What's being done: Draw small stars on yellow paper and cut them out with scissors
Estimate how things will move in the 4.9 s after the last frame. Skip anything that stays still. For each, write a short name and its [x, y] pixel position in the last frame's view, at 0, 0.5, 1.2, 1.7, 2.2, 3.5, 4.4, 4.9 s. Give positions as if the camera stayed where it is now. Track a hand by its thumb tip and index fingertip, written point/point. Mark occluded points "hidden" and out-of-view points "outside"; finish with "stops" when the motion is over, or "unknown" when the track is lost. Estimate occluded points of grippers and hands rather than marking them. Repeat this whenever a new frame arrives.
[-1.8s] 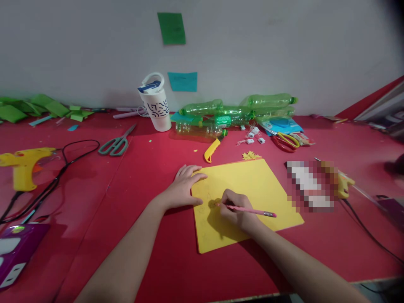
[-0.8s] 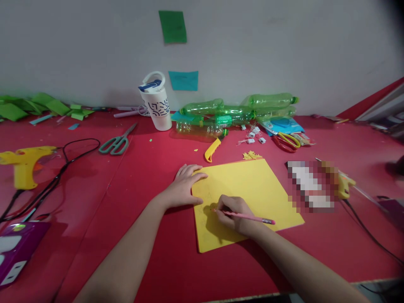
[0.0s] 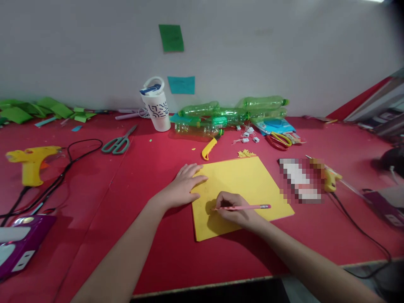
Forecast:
pink pencil: [243, 208] [242, 209] [244, 209] [244, 210] [246, 210] [241, 212] [247, 212] [244, 216]
left hand: [186, 197]/[194, 181] [187, 211]/[194, 184] stops

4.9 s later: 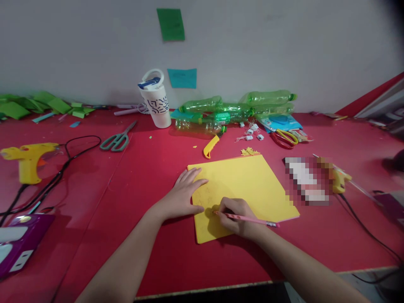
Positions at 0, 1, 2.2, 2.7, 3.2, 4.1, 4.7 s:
left hand: [191, 210]/[195, 184] [188, 206]/[193, 180] [190, 220]/[196, 188] stops
right hand: [209, 216]/[211, 219] [206, 209]/[208, 211] [211, 225]/[213, 229] [211, 223]/[212, 226] [211, 220]/[214, 224] [216, 225]/[219, 228] [209, 225]/[212, 228]

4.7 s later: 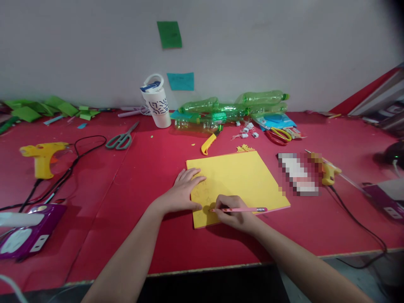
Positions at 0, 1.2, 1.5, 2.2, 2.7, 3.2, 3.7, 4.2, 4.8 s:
pink pencil: [240, 210] [245, 209] [244, 211] [242, 216] [248, 194] [252, 170] [224, 157] [229, 168] [233, 165]
right hand: [204, 213]/[206, 215] [211, 210]/[212, 212] [210, 212]/[211, 214] [207, 216]/[207, 220] [211, 194]/[213, 200] [217, 173]/[218, 171] [196, 160]/[197, 160] [207, 159]/[203, 156] [201, 168]/[201, 167]

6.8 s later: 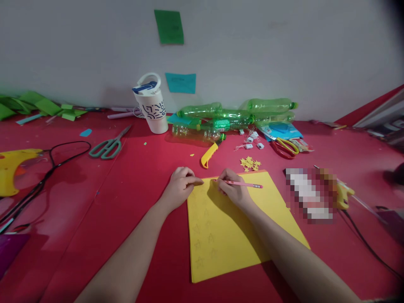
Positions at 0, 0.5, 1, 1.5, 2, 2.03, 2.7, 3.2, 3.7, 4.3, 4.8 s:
pink pencil: [239, 183] [240, 183] [240, 184] [237, 185] [238, 188] [238, 187] [242, 187] [239, 189] [238, 191] [243, 194] [243, 193]
right hand: [207, 184]/[208, 185] [208, 185]/[210, 186] [208, 186]/[210, 188] [205, 185]/[206, 187] [205, 185]/[207, 188] [205, 185]/[207, 188] [209, 185]/[211, 187] [207, 187]/[209, 190] [205, 189]/[208, 192] [206, 194]/[208, 193] [207, 195]/[209, 197]

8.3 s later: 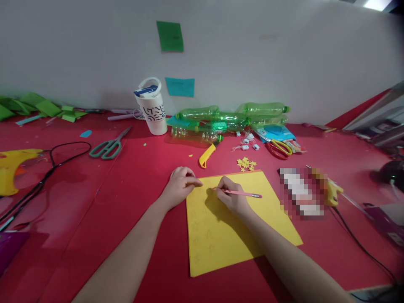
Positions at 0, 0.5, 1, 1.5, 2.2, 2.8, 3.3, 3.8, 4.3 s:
pink pencil: [237, 193] [240, 192] [238, 194] [237, 196] [244, 192] [242, 200] [241, 200] [243, 199] [244, 198]
right hand: [205, 191]/[208, 194] [208, 190]/[211, 194] [206, 193]/[209, 196] [205, 196]/[207, 198] [207, 196]/[209, 196] [207, 203]/[208, 205] [206, 199]/[208, 203] [207, 197]/[208, 201] [209, 201]/[211, 202]

